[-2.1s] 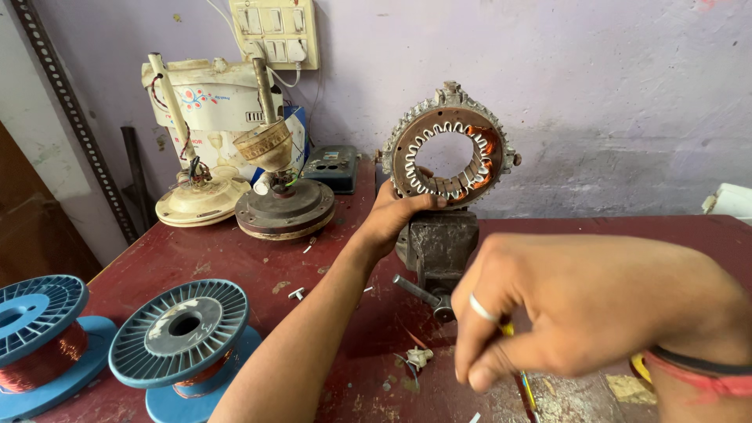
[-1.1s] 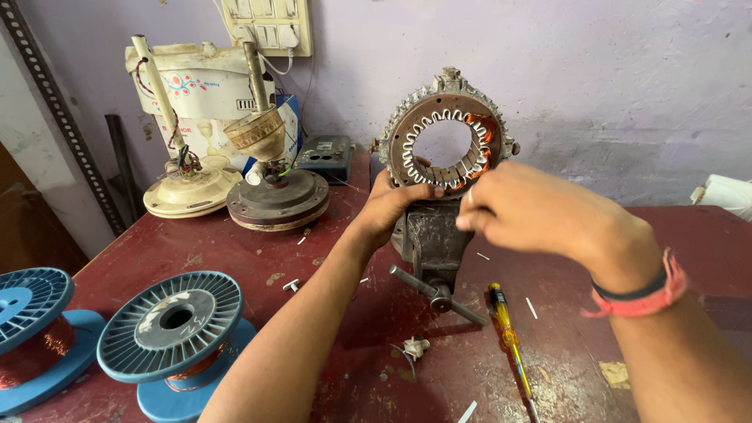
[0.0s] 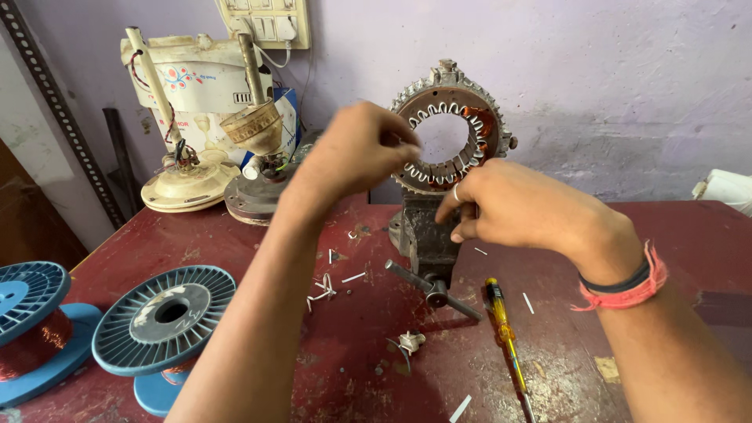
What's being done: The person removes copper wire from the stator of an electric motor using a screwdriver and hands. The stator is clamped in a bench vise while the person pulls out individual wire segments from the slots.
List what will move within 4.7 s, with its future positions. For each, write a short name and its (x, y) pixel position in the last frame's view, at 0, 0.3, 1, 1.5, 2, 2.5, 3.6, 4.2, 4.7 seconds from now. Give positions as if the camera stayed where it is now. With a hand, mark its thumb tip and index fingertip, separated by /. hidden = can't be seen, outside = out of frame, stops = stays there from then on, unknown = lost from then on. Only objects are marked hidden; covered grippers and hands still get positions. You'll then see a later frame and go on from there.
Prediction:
left hand: (414, 151)/(415, 142) (438, 183)/(459, 172) (429, 197)/(464, 189) (440, 218)/(463, 207) (448, 210)/(457, 201) (361, 96)/(365, 95) (439, 177)/(412, 148) (438, 172)/(420, 149) (441, 173)/(426, 148)
right hand: (452, 237)/(437, 213) (454, 245)/(437, 228) (446, 259)/(430, 239) (461, 234)/(454, 242) (494, 184)/(508, 195) (476, 169)/(449, 150) (466, 178)/(442, 164) (512, 100)/(462, 113) (510, 96)/(444, 113)

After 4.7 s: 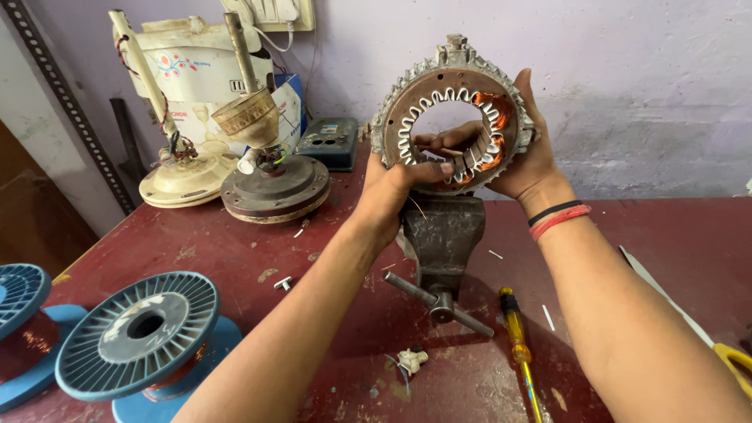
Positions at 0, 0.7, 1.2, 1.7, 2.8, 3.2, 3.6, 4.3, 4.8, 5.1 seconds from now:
thin copper wire strand: (418, 208) (377, 237) (364, 251) (365, 249) (366, 300) (346, 304) (335, 311) (362, 308) (381, 305) (393, 304)
left hand: (446, 171)/(429, 139) (430, 160)/(395, 187) (405, 188)/(382, 202) (401, 192)/(387, 200) (451, 232)/(511, 200) (455, 243)/(448, 237) (449, 263)/(452, 268) (470, 350)/(465, 360) (394, 171)/(344, 95) (449, 188)/(436, 147)
right hand: (533, 74)/(452, 97) (538, 73)/(441, 113) (503, 110)/(448, 142) (503, 109)/(454, 139) (515, 107)/(467, 115) (534, 105)/(460, 143) (530, 101)/(462, 144) (515, 109)/(466, 140) (515, 105)/(468, 137) (522, 112)/(485, 139)

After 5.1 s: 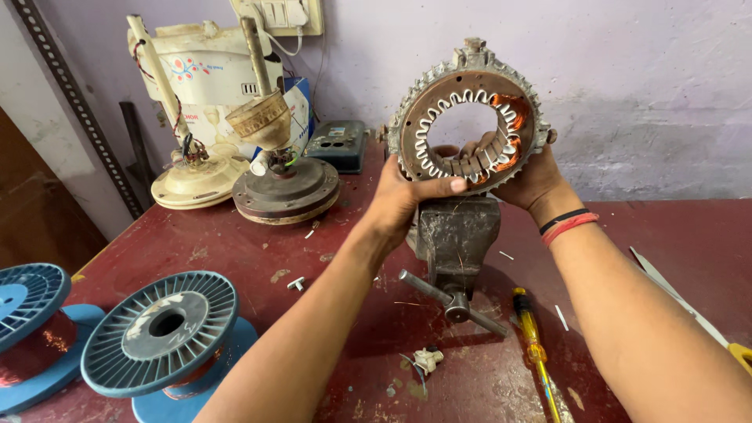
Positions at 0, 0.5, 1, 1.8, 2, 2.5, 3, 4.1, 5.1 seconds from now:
yellow-handled screwdriver: (536, 350) (536, 350) (536, 350) (536, 350) (536, 350) (536, 350) (536, 350) (536, 350) (574, 311)
left hand: (463, 188)/(447, 149) (463, 190)/(456, 157) (456, 195)/(448, 154) (456, 193)/(443, 150) (458, 194)/(445, 150) (458, 194)/(445, 147) (459, 193)/(444, 149) (459, 191)/(443, 147) (446, 205)/(433, 138)
right hand: (529, 115)/(493, 141) (525, 116)/(489, 147) (489, 196)/(479, 181) (507, 305)/(484, 293) (586, 133)/(569, 144) (461, 173)/(469, 150) (472, 190)/(474, 159) (477, 186)/(474, 158) (547, 297)/(563, 306)

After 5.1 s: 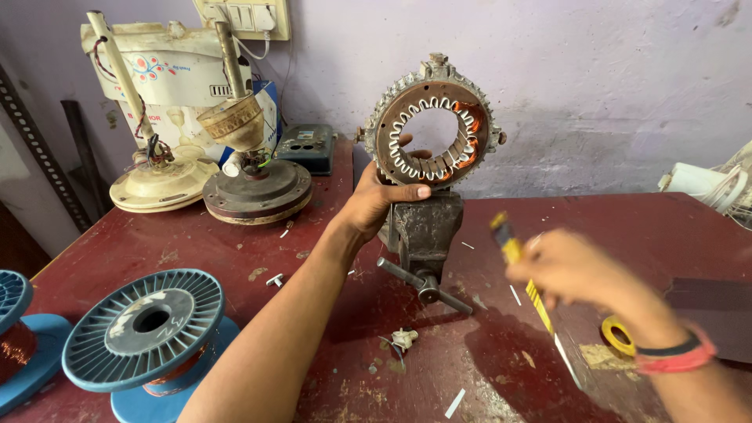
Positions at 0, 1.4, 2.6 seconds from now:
yellow-handled screwdriver: (531, 288) (513, 252) (530, 239)
left hand: (426, 197)/(410, 140) (436, 186)/(411, 136) (435, 185)/(428, 158)
right hand: (509, 274)/(522, 282) (497, 246)/(502, 232) (524, 239)/(518, 235)

